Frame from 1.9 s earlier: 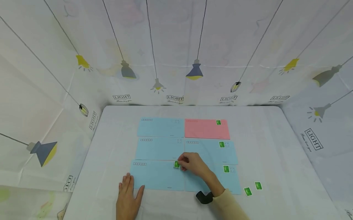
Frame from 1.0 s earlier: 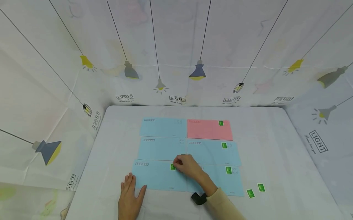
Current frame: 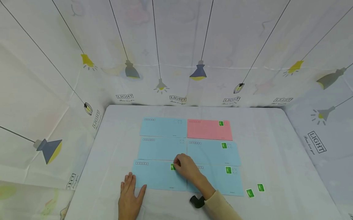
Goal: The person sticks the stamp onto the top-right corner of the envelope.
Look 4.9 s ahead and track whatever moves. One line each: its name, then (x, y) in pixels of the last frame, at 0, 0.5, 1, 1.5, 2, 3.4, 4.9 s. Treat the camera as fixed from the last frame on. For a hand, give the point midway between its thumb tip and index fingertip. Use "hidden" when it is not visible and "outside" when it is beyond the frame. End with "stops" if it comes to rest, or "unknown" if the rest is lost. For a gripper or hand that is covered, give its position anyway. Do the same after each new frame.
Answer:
left hand: (145, 179) (145, 180) (145, 180) (144, 178) (148, 163) (150, 155) unknown
right hand: (178, 163) (178, 163) (179, 163) (185, 163) (196, 163) (248, 182) (252, 191)

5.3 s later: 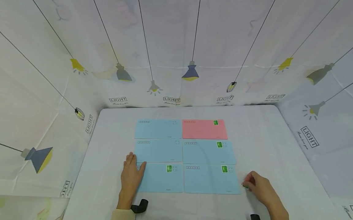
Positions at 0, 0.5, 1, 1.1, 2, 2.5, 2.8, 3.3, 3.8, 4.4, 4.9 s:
green postage stamp: (246, 186) (238, 177) (224, 165) (220, 163) (186, 145) (175, 143) stops
right hand: (247, 182) (243, 173) (229, 162) (226, 160) (192, 142) (182, 140) (179, 140) stops

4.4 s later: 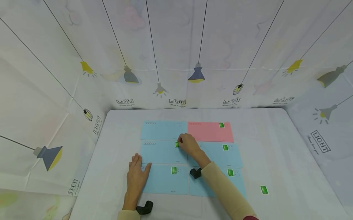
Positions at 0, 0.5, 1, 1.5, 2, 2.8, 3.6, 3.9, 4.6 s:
right hand: (183, 141) (183, 142) (183, 143) (187, 142) (199, 145) (238, 163) (264, 177) (266, 181) (265, 186)

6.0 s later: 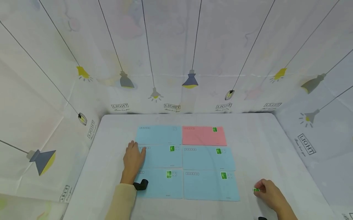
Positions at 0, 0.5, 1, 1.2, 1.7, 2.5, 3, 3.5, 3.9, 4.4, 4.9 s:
green postage stamp: (256, 190) (256, 190) (257, 189) (256, 184) (248, 172) (213, 142) (190, 131) (175, 128) (171, 129) stops
right hand: (257, 189) (258, 189) (260, 185) (261, 181) (253, 168) (218, 139) (196, 129) (181, 127) (177, 127) stops

